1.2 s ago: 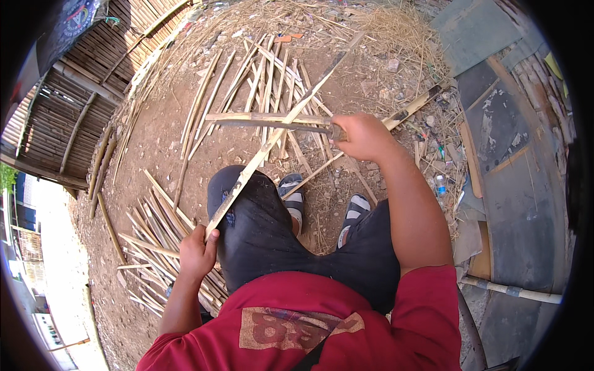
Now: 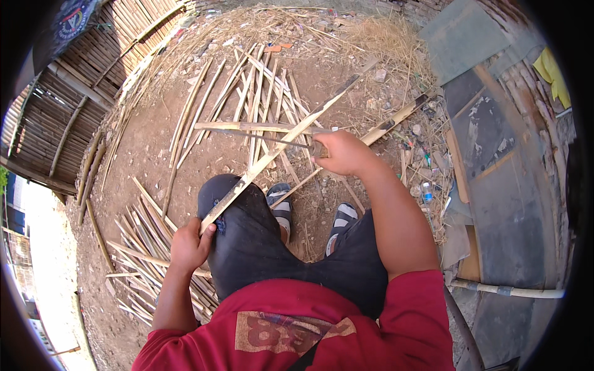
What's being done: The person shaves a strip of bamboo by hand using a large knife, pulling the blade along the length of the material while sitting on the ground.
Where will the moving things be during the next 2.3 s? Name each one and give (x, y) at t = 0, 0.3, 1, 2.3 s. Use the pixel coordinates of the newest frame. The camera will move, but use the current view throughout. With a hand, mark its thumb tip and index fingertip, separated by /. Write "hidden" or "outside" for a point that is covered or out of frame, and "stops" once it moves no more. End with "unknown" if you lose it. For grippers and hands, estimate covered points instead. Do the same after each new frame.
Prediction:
large machete knife: (269, 139) (327, 84) (251, 161) (344, 86)
left hand: (214, 225)/(198, 233) (218, 225)/(202, 232) (216, 226)/(201, 234) (175, 280)/(165, 290)
right hand: (320, 156)/(323, 136) (344, 132)/(351, 118) (304, 174)/(305, 153) (358, 131)/(366, 127)

